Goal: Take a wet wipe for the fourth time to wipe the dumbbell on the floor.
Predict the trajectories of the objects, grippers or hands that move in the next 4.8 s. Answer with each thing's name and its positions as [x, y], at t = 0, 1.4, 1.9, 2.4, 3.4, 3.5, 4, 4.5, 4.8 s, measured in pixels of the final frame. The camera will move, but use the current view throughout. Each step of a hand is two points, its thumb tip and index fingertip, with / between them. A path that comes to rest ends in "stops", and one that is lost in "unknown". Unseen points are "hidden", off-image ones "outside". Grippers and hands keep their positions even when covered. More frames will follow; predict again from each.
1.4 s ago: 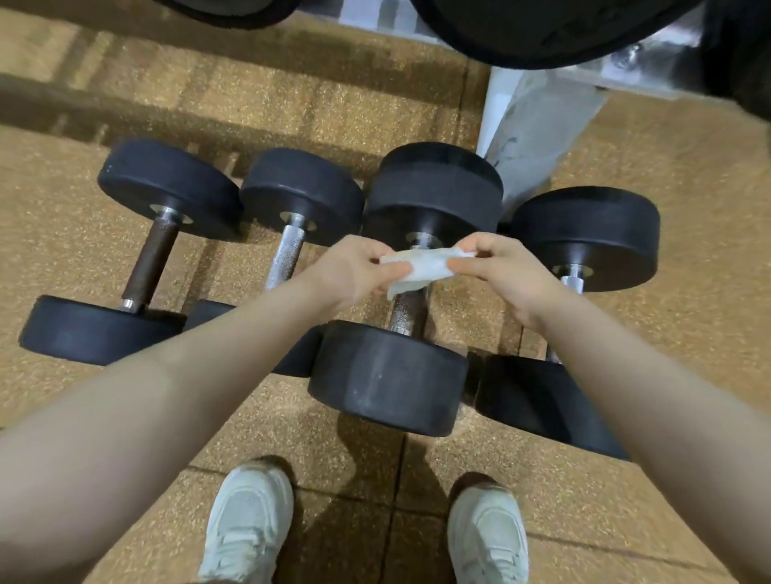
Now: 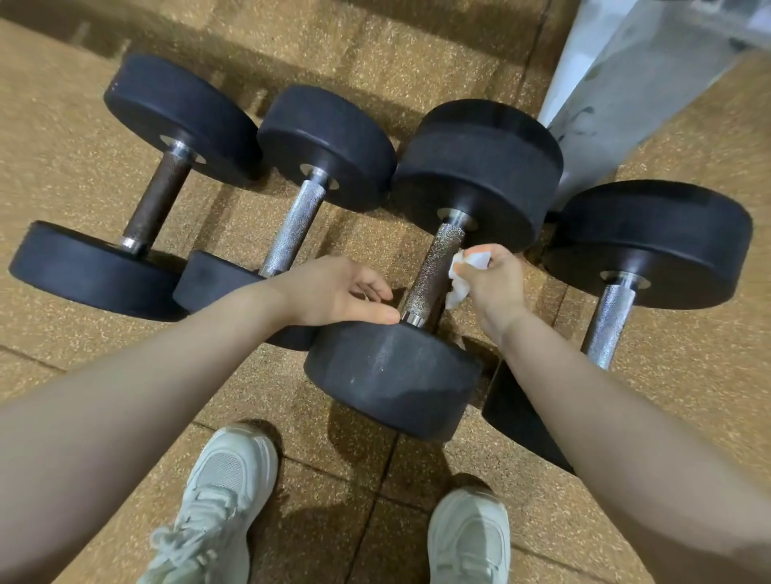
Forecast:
white wet wipe: [465, 270] [466, 238] [454, 225] [442, 234] [429, 221] [424, 236] [444, 245] [449, 240] [457, 257]
left hand: [400, 316]/[397, 300] [395, 320]/[380, 307] stops
right hand: [460, 263]/[460, 254] [478, 231]/[470, 232] [464, 231]/[454, 224] [458, 252]/[443, 244] [436, 245]/[435, 247] [433, 265]/[431, 272] [455, 281]/[430, 265] [467, 280]/[434, 266] [482, 250]/[460, 234]

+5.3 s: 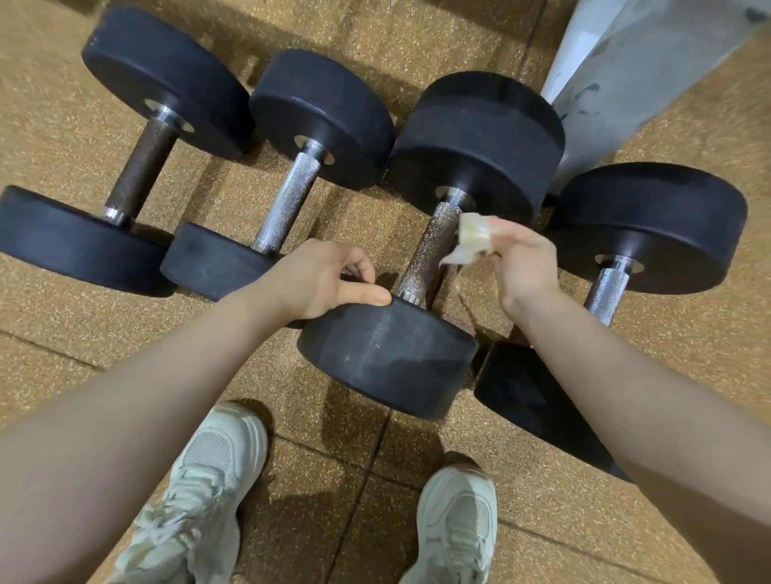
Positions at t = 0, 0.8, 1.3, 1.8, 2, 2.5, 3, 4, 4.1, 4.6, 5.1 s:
white wet wipe: [469, 240] [460, 238] [440, 299] [433, 301] [461, 232] [414, 221] [414, 250] [436, 297] [461, 242] [465, 287] [590, 291]
left hand: [389, 295]/[375, 284] [398, 304]/[374, 285] [390, 297]/[376, 284] [390, 298]/[374, 285] [393, 301]/[374, 289] [369, 295]/[377, 286] [364, 291]/[380, 285] [378, 285]/[390, 282] [378, 284]/[390, 281] [414, 280]/[424, 272] [546, 300]/[540, 308]
right hand: [485, 242]/[474, 217] [454, 243]/[446, 230] [436, 295]/[433, 289] [435, 309]/[423, 293] [475, 237]/[458, 224] [434, 237]/[414, 227] [429, 250]/[406, 256] [438, 288]/[423, 276] [455, 251]/[445, 233] [483, 295]/[471, 281] [599, 292]/[593, 278]

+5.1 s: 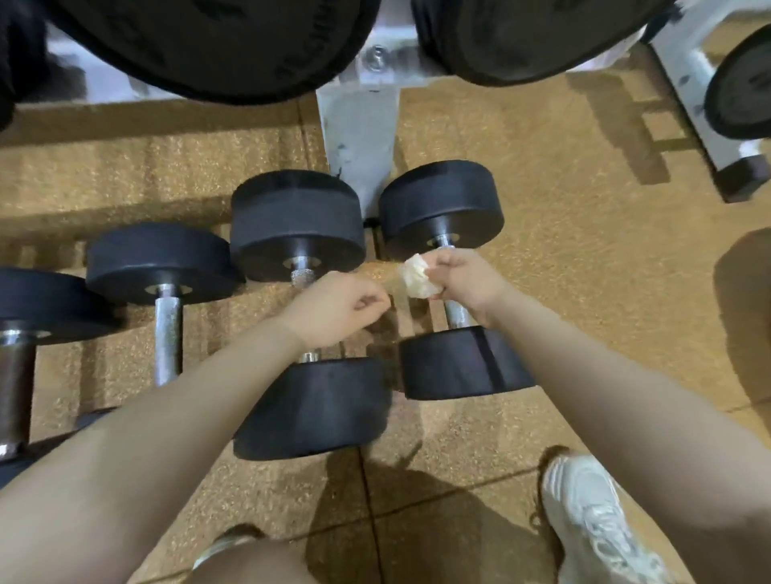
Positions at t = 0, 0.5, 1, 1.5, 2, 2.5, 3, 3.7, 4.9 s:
white wet wipe: [419, 277] [463, 249] [465, 310] [468, 306] [475, 289] [476, 265] [469, 295] [446, 255] [434, 282]
left hand: [385, 304]/[390, 310] [480, 331]/[458, 315] [495, 338]/[460, 331] [478, 340]/[461, 327] [473, 338]/[461, 327] [473, 340]/[459, 328] stops
right hand: [427, 273]/[412, 269] [470, 243]/[457, 241] [464, 302]/[450, 308] [463, 301]/[459, 308] [468, 287]/[460, 293] [475, 264]/[475, 259] [467, 291]/[469, 284] [459, 259]/[447, 258] [449, 275]/[429, 279]

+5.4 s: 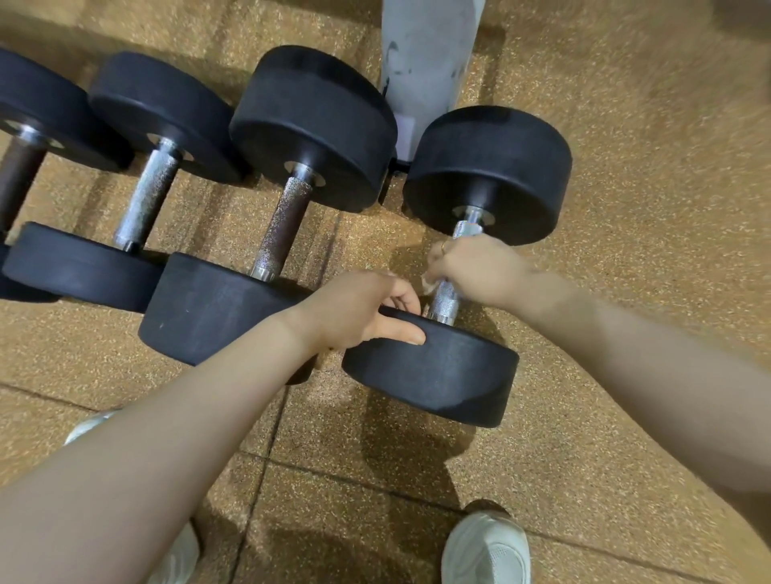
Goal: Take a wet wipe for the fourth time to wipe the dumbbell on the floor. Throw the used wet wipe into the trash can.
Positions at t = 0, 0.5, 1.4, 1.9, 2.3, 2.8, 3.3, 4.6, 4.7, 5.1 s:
white wet wipe: [430, 281] [454, 261] [485, 249] [482, 264] [478, 277] [479, 256] hidden [488, 295] [501, 277] hidden
left hand: [425, 337]/[420, 315] [437, 323]/[418, 317] [449, 337]/[434, 329] [450, 337]/[437, 328] [441, 334]/[433, 323] [445, 329]/[430, 320] [411, 321]/[421, 307] [420, 312]/[424, 299] [432, 289]/[435, 274] unknown
right hand: [450, 274]/[425, 273] [475, 266]/[451, 256] [483, 252]/[474, 232] [477, 269]/[472, 254] [483, 280]/[468, 278] [480, 261]/[466, 253] [426, 300]/[420, 304] [484, 289]/[483, 283] [494, 274]/[491, 271] unknown

